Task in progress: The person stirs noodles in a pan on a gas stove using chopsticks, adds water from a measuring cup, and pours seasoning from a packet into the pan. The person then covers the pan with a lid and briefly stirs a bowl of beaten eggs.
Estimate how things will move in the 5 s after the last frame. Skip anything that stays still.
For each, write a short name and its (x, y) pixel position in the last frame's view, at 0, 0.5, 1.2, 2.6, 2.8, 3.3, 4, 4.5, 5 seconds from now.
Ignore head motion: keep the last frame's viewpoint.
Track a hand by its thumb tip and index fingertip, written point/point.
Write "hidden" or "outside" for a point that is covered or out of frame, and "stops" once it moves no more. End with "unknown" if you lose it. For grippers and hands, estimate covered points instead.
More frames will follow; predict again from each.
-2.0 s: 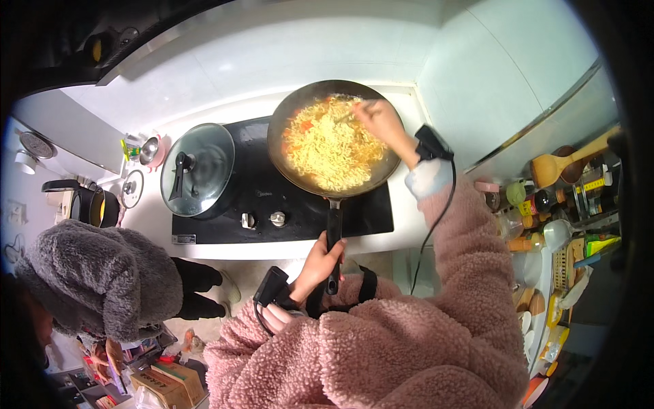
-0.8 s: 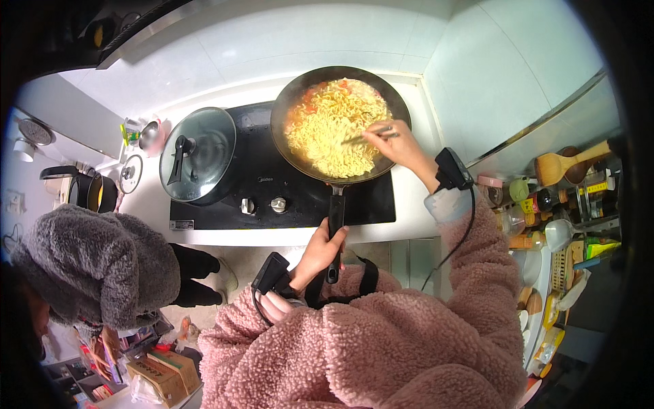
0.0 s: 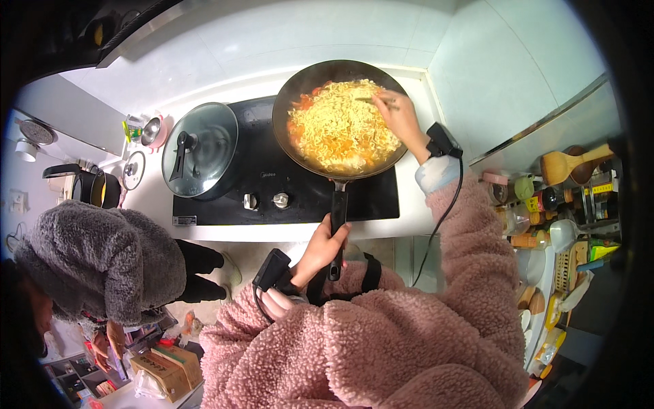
pair of metal chopsticks: (378, 101) (397, 137) (398, 137) (405, 171) (406, 172) (401, 172) (352, 106) (355, 107) (411, 137)
left hand: (348, 224)/(344, 225) (316, 214)/(313, 224) unknown
right hand: (374, 98)/(375, 102) (399, 135)/(400, 137) (404, 133)/(404, 137) (416, 164)/(413, 173) (414, 166)/(412, 175) (408, 165)/(407, 173) (347, 109)/(346, 105) (353, 108)/(356, 111) (414, 137)/(416, 138)

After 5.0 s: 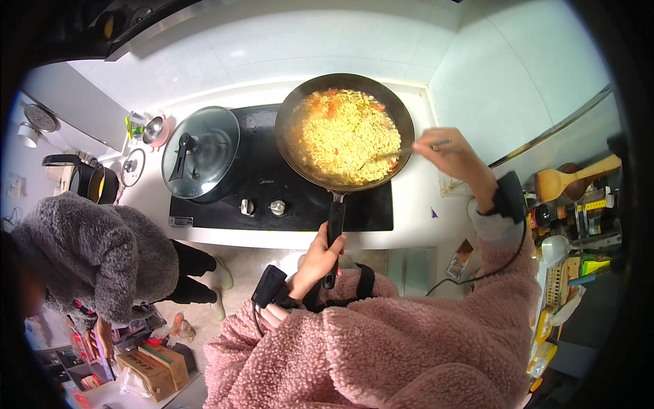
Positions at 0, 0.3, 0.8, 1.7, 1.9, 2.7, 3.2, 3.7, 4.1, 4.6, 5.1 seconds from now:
pair of metal chopsticks: (409, 150) (387, 162) (359, 101) (400, 136) (383, 138) (346, 131) (375, 114) (403, 152) (366, 146) (358, 104) (389, 160)
right hand: (412, 151)/(414, 151) (385, 167)/(389, 159) (355, 105)/(356, 104) (406, 129)/(405, 139) (382, 130)/(386, 137) (351, 128)/(352, 130) (370, 113)/(369, 116) (404, 155)/(404, 155) (365, 152)/(367, 147) (349, 108)/(352, 108) (391, 155)/(392, 158)

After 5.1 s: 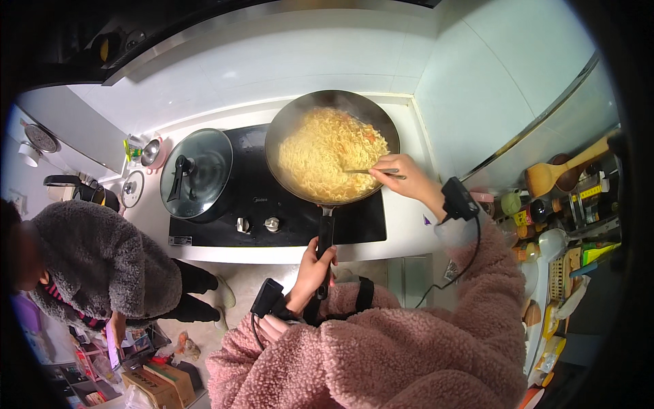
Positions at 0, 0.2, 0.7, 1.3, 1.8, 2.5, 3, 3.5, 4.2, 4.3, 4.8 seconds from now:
pair of metal chopsticks: (374, 172) (385, 166) (344, 146) (377, 204) (369, 260) (413, 235) (414, 235) (412, 232) (420, 232) stops
silver stove knob: (272, 224) (272, 224) (272, 224) (267, 214) hidden hidden (241, 190) (241, 191) hidden hidden hidden
left hand: (333, 246)/(329, 240) (334, 247)/(331, 244) (334, 246)/(334, 249) (276, 218)/(257, 203) (257, 197)/(240, 189) (266, 200)/(246, 196) (257, 193)/(242, 194) (257, 193)/(242, 194) (312, 226)/(321, 231) (316, 228)/(321, 231) (287, 213)/(299, 220)
right hand: (375, 166)/(377, 169) (385, 167)/(388, 170) (342, 153)/(346, 148) (384, 212)/(381, 211) (370, 259)/(374, 260) (422, 242)/(412, 230) (423, 241)/(411, 230) (421, 238)/(407, 228) (432, 237)/(418, 229) stops

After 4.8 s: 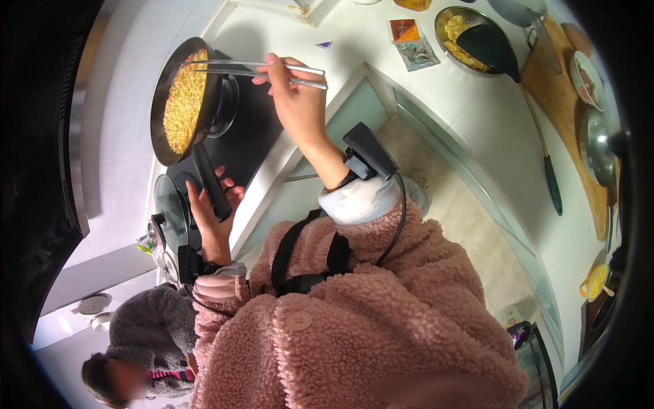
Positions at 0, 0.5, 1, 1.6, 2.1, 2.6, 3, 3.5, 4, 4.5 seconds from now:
pair of metal chopsticks: (256, 71) (261, 70) (269, 66) (270, 67) (271, 67) (270, 66) (269, 64) (190, 92) (177, 102) (174, 96)
silver stove knob: hidden (207, 198) (205, 198) (204, 198) (204, 197) (204, 198) (206, 198) (212, 197) (220, 195) (220, 195)
left hand: (195, 181)/(217, 174) (213, 189)/(208, 200) (212, 188)/(213, 196) (214, 188)/(214, 195) (213, 189)/(213, 195) (210, 190)/(211, 194) (213, 191)/(211, 194) (196, 184)/(216, 180) (236, 159)/(252, 157) (237, 164)/(253, 163)
right hand: (269, 56)/(260, 70) (276, 57)/(264, 69) (284, 53)/(270, 68) (285, 54)/(271, 70) (285, 56)/(271, 68) (280, 56)/(269, 64) (281, 53)/(270, 69) (185, 94)/(192, 90) (178, 108)/(179, 102) (167, 95)/(173, 91)

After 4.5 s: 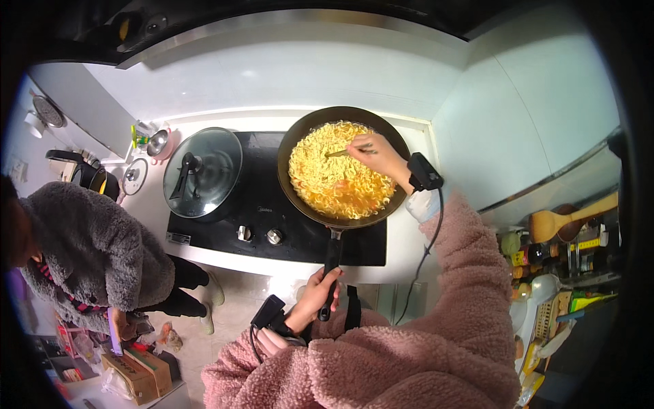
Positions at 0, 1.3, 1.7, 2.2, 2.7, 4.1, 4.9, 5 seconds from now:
pair of metal chopsticks: (350, 151) (352, 135) (376, 190) (385, 208) (346, 133) (365, 141) (378, 192) (387, 166)
right hand: (351, 145)/(353, 145) (347, 142)/(350, 141) (374, 192)/(378, 192) (382, 213)/(391, 208) (342, 138)/(343, 133) (355, 141)/(359, 140) (386, 183)/(386, 190) (391, 163)/(389, 170)

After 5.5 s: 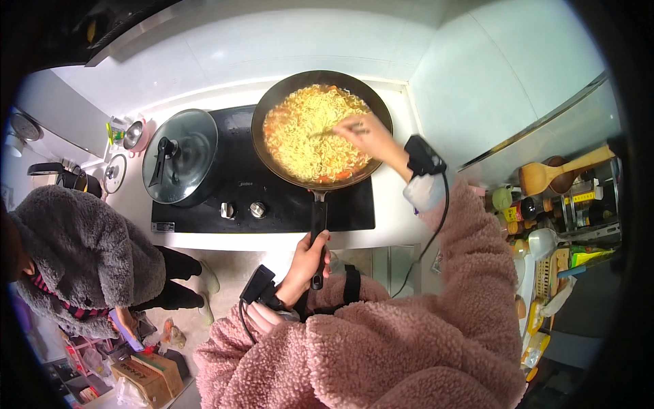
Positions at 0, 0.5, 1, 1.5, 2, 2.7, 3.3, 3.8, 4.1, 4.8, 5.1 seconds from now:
pair of metal chopsticks: (338, 131) (347, 115) (361, 114) (357, 144) (375, 158) (438, 248) (338, 172) (340, 103) (351, 134) (403, 191) (466, 304)
left hand: (325, 232)/(329, 241) (326, 232)/(329, 241) (323, 231)/(326, 240) (326, 232)/(323, 237) (320, 233)/(326, 237) (294, 208)/(316, 219) (328, 233)/(331, 232) (331, 239)/(334, 239) (329, 237)/(333, 236) (319, 228)/(314, 242) (291, 227)/(307, 232)
right hand: (336, 132)/(334, 130) (342, 109)/(342, 112) (358, 108)/(360, 117) (359, 143)/(362, 144) (378, 159)/(376, 162) (448, 267)/(438, 263) (332, 172)/(335, 170) (336, 107)/(337, 107) (346, 128)/(350, 131) (407, 198)/(405, 199) (466, 304)/(469, 298)

